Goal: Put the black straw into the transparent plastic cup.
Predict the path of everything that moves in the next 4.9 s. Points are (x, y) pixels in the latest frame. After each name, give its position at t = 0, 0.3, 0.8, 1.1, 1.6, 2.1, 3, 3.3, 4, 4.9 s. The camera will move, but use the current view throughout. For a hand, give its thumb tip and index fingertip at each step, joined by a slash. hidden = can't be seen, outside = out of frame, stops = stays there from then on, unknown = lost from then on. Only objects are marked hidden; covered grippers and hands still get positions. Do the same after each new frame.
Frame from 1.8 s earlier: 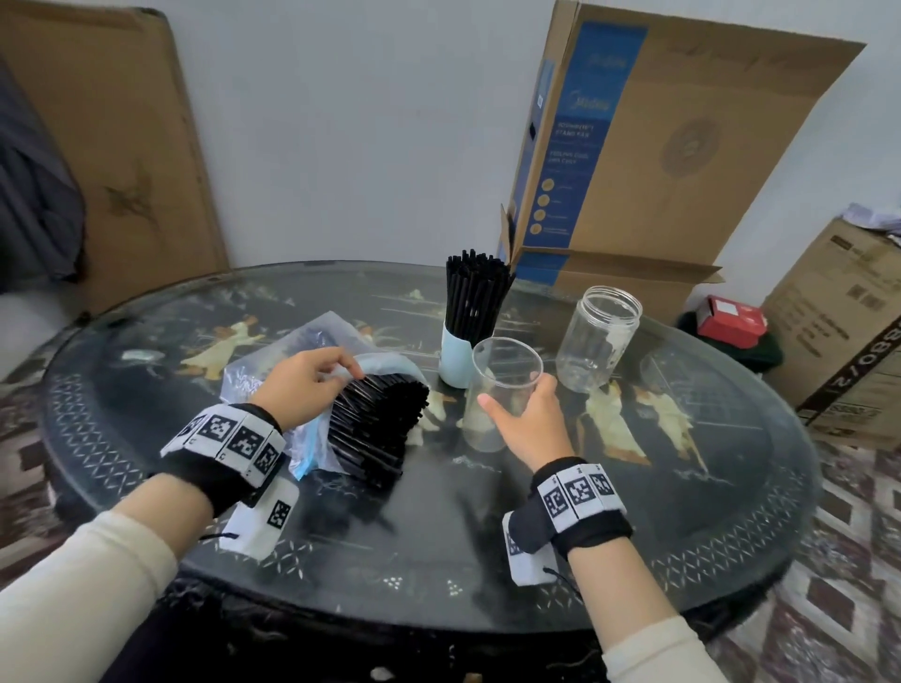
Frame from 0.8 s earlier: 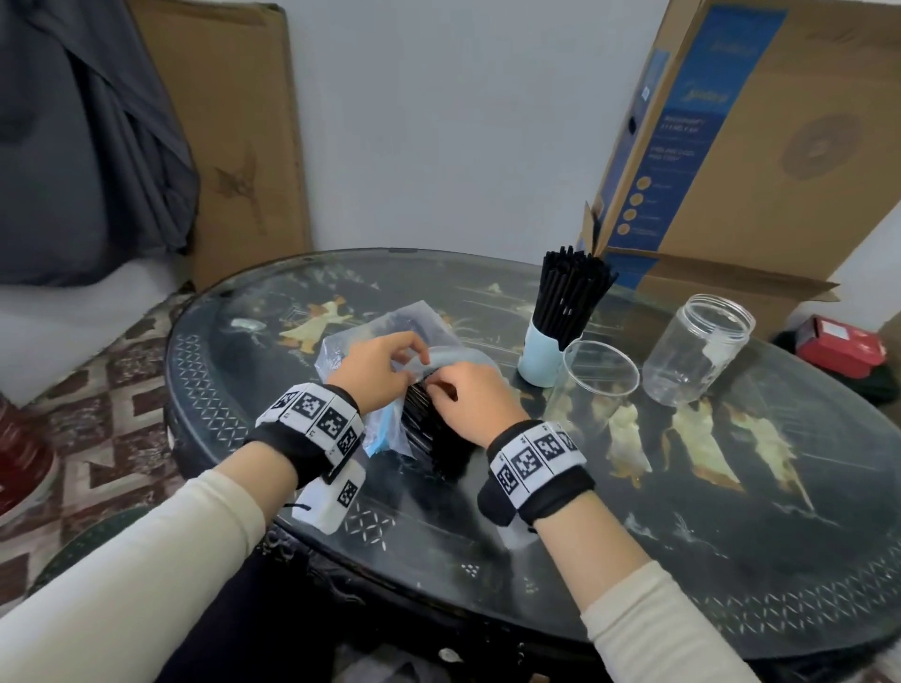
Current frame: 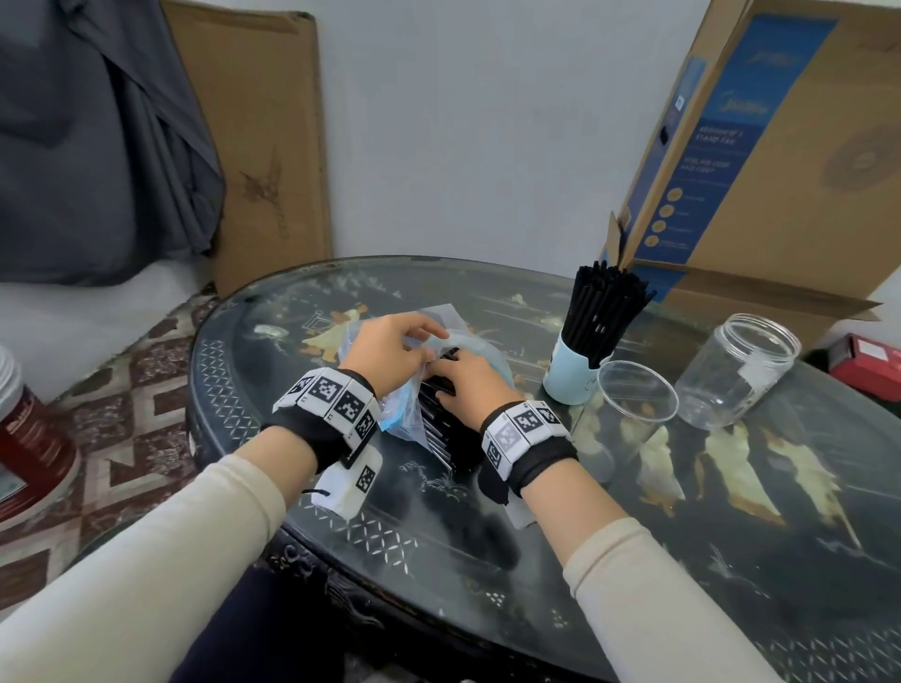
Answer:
bunch of black straws: hidden (460, 389) (498, 406) (551, 414) (589, 430) (563, 468) (704, 399) (739, 318) (627, 392) (627, 392)
left hand: (430, 347)/(446, 336) (436, 348)/(448, 336) (481, 421)/(501, 362) (554, 424)/(558, 391) (625, 443)/(629, 433) (606, 501)/(611, 457) (709, 494)/(724, 395) (679, 437)/(622, 334) (645, 442)/(608, 348) (435, 379)/(457, 367)
right hand: (441, 391)/(421, 378) (449, 385)/(440, 374) (503, 415)/(491, 405) (555, 442)/(539, 424) (617, 382)/(613, 320) (557, 430)/(554, 377) (656, 405)/(662, 401) (701, 302)/(711, 312) (620, 381)/(656, 316) (444, 402)/(439, 391)

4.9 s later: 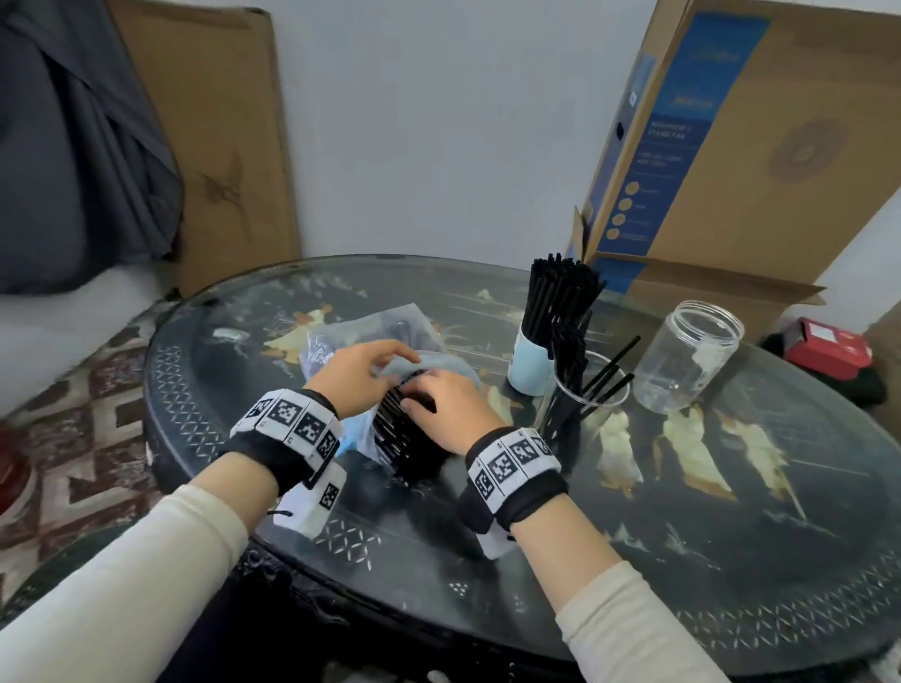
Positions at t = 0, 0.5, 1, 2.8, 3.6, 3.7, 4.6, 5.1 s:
bunch of black straws: hidden hidden (407, 394) (520, 448) (565, 479) (575, 481) (618, 352) (588, 372)
left hand: (394, 376)/(416, 362) (391, 356)/(409, 345) (390, 359)/(410, 347) (552, 475)/(547, 432) (606, 533)/(588, 520) (617, 549)/(598, 540) (612, 414)/(581, 350) (611, 414)/(582, 353)
right hand: (404, 398)/(399, 387) (397, 394)/(378, 375) (407, 408)/(391, 391) (526, 433)/(519, 368) (549, 498)/(553, 441) (559, 468)/(568, 466) (611, 331)/(625, 337) (590, 332)/(586, 288)

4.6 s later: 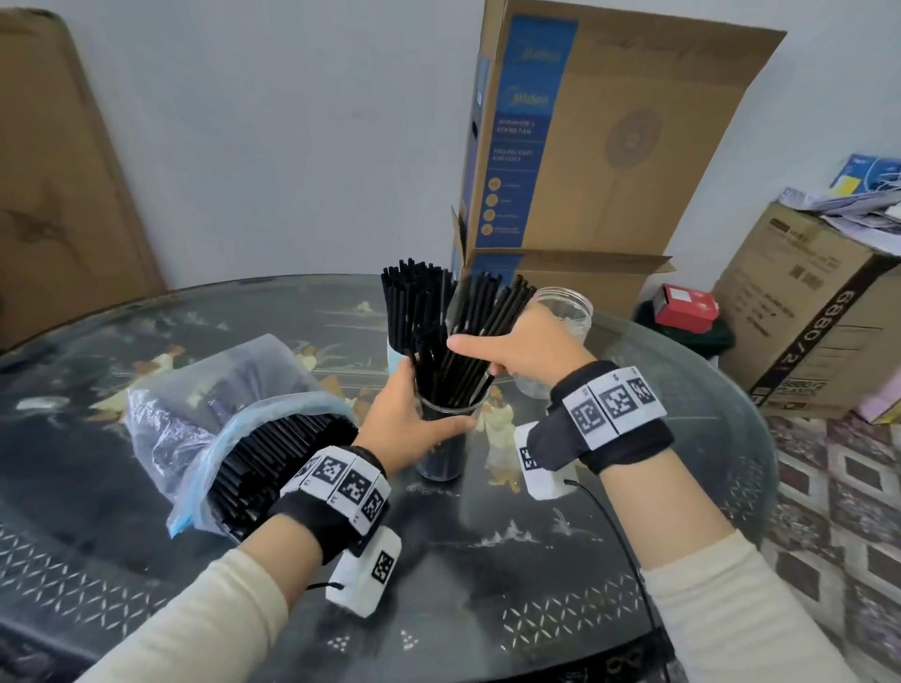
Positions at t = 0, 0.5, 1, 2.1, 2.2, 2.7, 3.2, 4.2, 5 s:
bunch of black straws: (472, 352) (446, 377) hidden hidden hidden hidden hidden hidden hidden
bunch of black straws: hidden hidden hidden hidden hidden (260, 445) (333, 463) (386, 476) (382, 462)
left hand: (474, 416)/(438, 355) (473, 416)/(439, 358) (382, 436)/(396, 394) (219, 410)/(246, 394) (219, 408)/(245, 392) (220, 411)/(247, 394) (331, 484)/(350, 413) (428, 471)/(419, 432) (422, 471)/(418, 465)
right hand: (452, 334)/(467, 337) (431, 339)/(424, 293) (397, 353)/(385, 340) (240, 459)/(220, 441) (246, 459)/(227, 454) (265, 460)/(244, 451) (348, 491)/(315, 480) (357, 441)/(349, 379) (360, 426)/(355, 377)

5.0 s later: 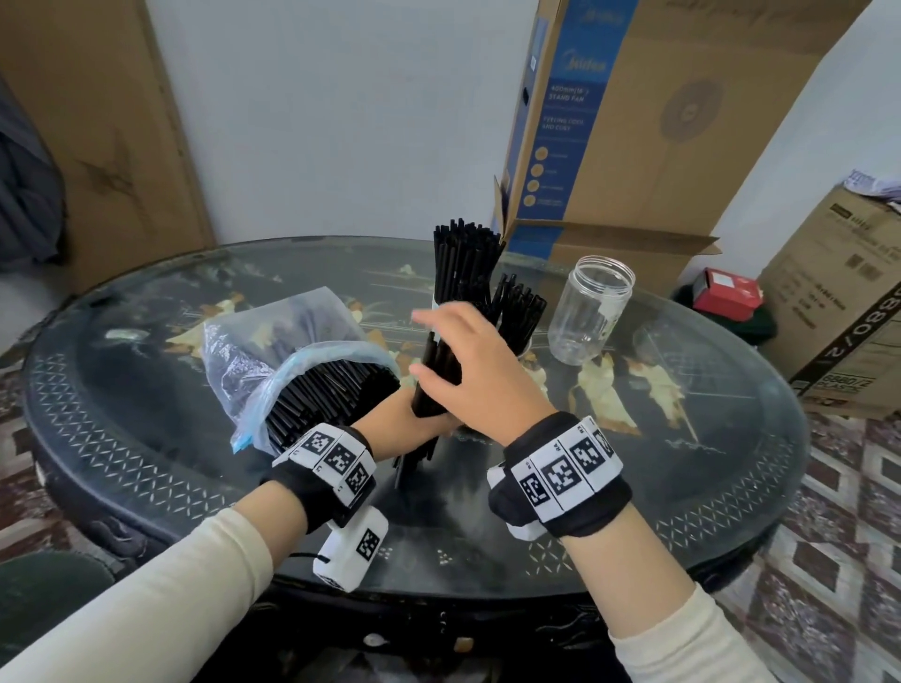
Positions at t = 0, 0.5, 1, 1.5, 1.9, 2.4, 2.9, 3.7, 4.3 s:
bunch of black straws: (428, 401) (479, 400) (565, 251) (507, 318) hidden hidden hidden hidden hidden
left hand: (464, 413)/(461, 407) (508, 456)/(501, 438) (518, 371)/(464, 292) (514, 370)/(490, 313) (517, 368)/(488, 309) (430, 371)/(443, 329) (299, 368)/(326, 360) (281, 345)/(301, 333) (282, 346)/(304, 336)
right hand: (416, 362)/(413, 319) (450, 387)/(454, 385) (556, 220)/(565, 224) (469, 304)/(499, 275) (480, 313)/(477, 274) (446, 316)/(443, 268) (302, 410)/(303, 400) (297, 394)/(285, 388) (311, 397)/(300, 394)

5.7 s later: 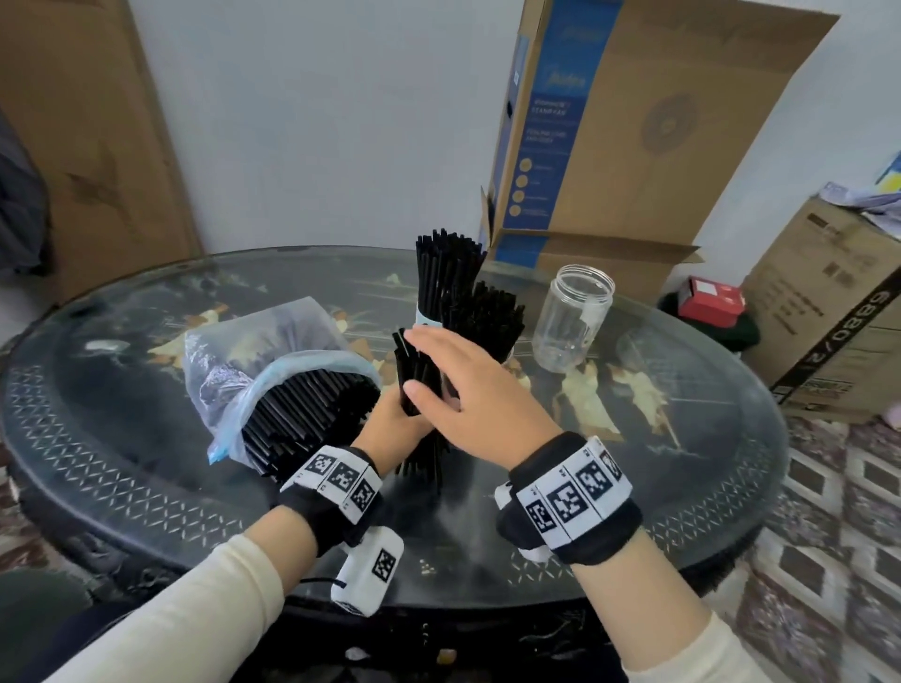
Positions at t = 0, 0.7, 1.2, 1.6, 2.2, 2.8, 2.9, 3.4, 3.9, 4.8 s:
bunch of black straws: (420, 397) (418, 393) (485, 359) (536, 260) (494, 303) hidden hidden hidden hidden hidden
right hand: (409, 379)/(405, 324) (391, 373)/(433, 270) (446, 364)/(458, 364) (509, 238)/(516, 244) (458, 287)/(504, 223) (478, 292)/(482, 244) (479, 305)/(477, 266) (465, 330)/(467, 290) (459, 336)/(453, 294) (283, 405)/(290, 404)

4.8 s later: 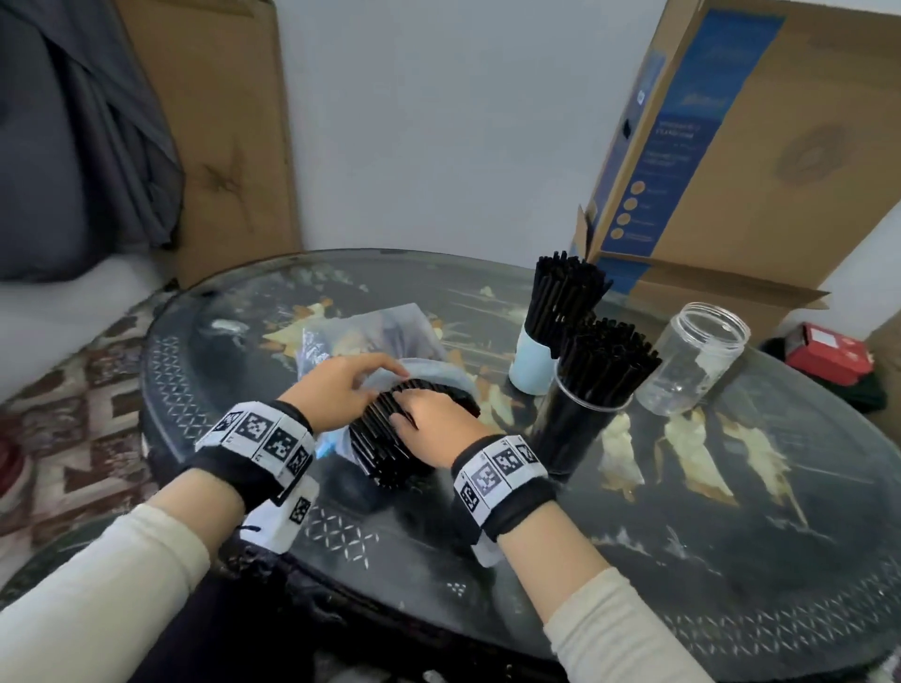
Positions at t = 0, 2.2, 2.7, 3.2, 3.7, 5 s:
bunch of black straws: hidden (518, 449) (537, 441) (527, 431) (650, 407) (643, 340)
left hand: (374, 390)/(409, 379) (538, 465)/(540, 422) (567, 461)/(570, 441) (564, 443)/(557, 471) (657, 487)/(628, 391) (599, 430)/(586, 350)
right hand: (393, 411)/(396, 410) (521, 431)/(515, 369) (541, 395)/(528, 385) (530, 411)/(588, 318) (606, 398)/(615, 405) (607, 337)/(649, 279)

